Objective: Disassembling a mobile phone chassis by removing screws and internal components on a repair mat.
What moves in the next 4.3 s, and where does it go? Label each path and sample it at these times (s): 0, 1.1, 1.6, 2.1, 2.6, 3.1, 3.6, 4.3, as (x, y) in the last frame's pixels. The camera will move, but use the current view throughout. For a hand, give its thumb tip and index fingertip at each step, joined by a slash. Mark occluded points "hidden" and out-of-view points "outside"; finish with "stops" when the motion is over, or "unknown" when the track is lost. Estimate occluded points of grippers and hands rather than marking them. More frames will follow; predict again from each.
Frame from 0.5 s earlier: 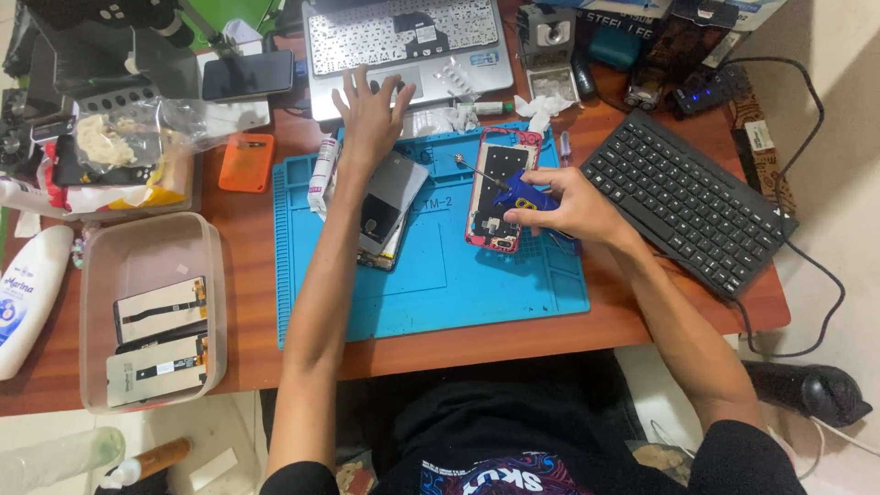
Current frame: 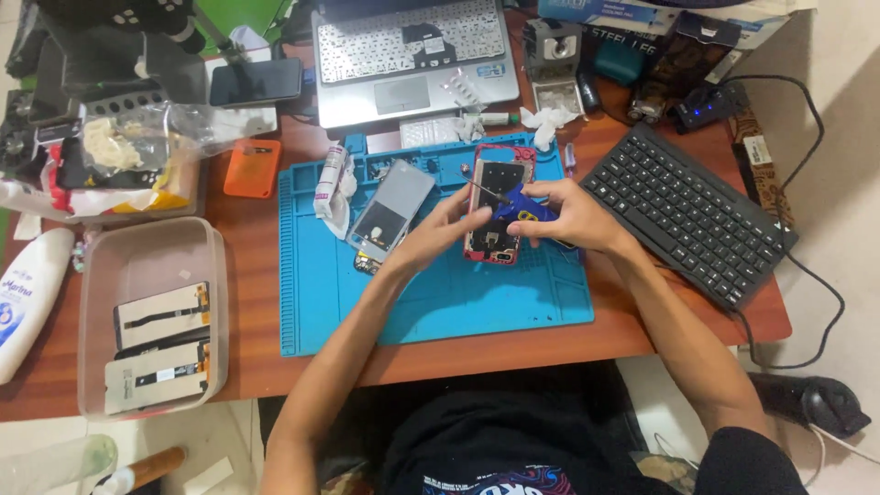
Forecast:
red phone chassis: (496, 203) (439, 171) (416, 165) (372, 152) (378, 153) (378, 153) (377, 153) (383, 160)
blue electric rotary tool: (521, 209) (513, 163) (459, 148) (404, 129) (411, 129) (410, 130) (407, 130) (410, 137)
left hand: (496, 216)/(494, 169) (446, 185)/(467, 152) (418, 180)/(433, 146) (379, 166)/(386, 120) (386, 168)/(395, 122) (385, 168)/(392, 120) (386, 167)/(391, 122) (393, 171)/(393, 128)
right hand: (508, 231)/(503, 214) (495, 176)/(505, 159) (460, 124)/(471, 155) (420, 119)/(424, 90) (428, 116)/(416, 88) (428, 111)/(418, 92) (424, 101)/(424, 66) (443, 118)/(445, 102)

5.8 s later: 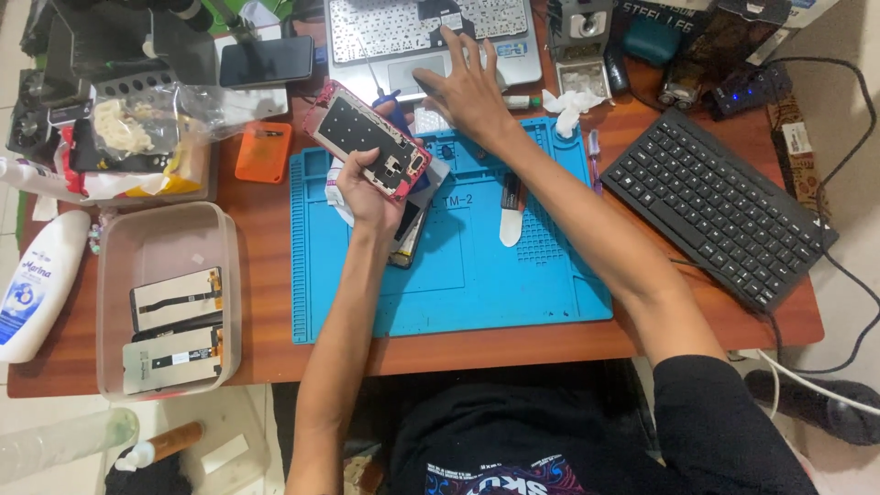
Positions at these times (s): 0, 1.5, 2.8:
red phone chassis: (369, 140) (457, 172) (465, 185)
blue electric rotary tool: (392, 114) (494, 146) (546, 163)
left hand: (378, 149)/(378, 108) (464, 185)/(482, 171) (475, 192)/(446, 149)
right hand: (423, 98)/(418, 74) (490, 164)/(480, 150) (526, 175)/(550, 151)

